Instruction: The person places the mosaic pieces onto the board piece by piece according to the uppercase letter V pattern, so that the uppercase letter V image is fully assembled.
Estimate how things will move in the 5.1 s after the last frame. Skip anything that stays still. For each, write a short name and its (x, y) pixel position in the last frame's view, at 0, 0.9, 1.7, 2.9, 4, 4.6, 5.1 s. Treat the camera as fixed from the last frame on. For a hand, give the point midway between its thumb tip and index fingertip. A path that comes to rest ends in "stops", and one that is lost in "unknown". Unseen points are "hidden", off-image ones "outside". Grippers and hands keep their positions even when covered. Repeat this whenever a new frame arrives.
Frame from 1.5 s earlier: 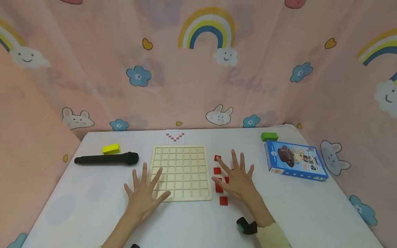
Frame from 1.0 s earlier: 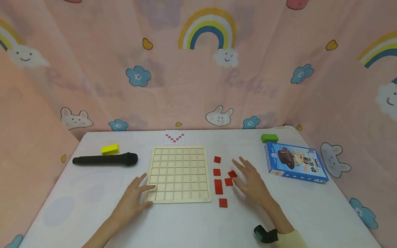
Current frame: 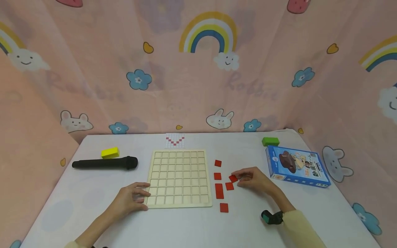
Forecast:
red square mosaic tile: (233, 178) (233, 175) (235, 177) (236, 174) (217, 179) (204, 181) (193, 185)
right hand: (240, 178) (239, 174) (241, 175) (244, 173) (225, 177) (211, 180) (201, 183)

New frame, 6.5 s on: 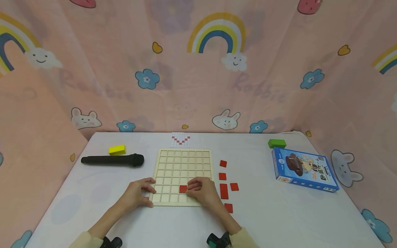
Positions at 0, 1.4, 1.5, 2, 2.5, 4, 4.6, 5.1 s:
red square mosaic tile: (234, 187) (234, 187) (234, 187) (235, 186) (232, 184) (208, 179) (195, 178) (183, 180)
right hand: (193, 187) (245, 184) (243, 185) (243, 184) (241, 182) (216, 177) (203, 176) (190, 178)

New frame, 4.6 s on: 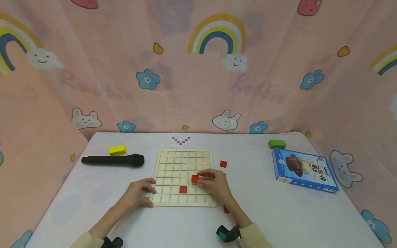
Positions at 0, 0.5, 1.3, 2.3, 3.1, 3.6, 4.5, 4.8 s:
red square mosaic tile: (195, 178) (183, 180) (176, 181) stops
right hand: (203, 177) (190, 178) (185, 178) (200, 173) (235, 161) stops

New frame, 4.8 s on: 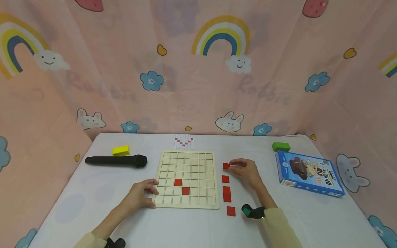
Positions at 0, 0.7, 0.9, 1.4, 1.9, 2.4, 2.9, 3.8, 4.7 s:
red square mosaic tile: (226, 166) (214, 167) (208, 167) (194, 169) (181, 173) (174, 175) (171, 174) stops
right hand: (235, 164) (223, 165) (217, 164) (202, 167) (189, 171) (183, 172) (180, 171) (223, 166) (232, 176)

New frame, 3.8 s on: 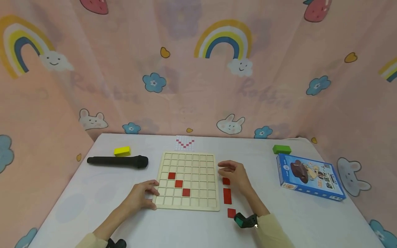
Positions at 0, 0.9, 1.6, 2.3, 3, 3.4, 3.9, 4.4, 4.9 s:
red square mosaic tile: (226, 181) (225, 180) (231, 176) (220, 174) (203, 170) (196, 169) (186, 168) (172, 167) (166, 168)
right hand: (224, 167) (233, 178) (239, 174) (229, 172) (211, 169) (205, 168) (193, 167) (180, 166) (174, 166)

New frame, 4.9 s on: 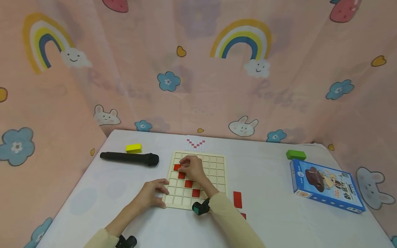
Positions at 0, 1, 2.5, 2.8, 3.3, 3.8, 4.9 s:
red square mosaic tile: (244, 216) (244, 216) (242, 216) (242, 213) (233, 202) (221, 194) (205, 185)
right hand: (184, 166) (218, 167) (249, 216) (250, 212) (242, 201) (229, 194) (214, 184)

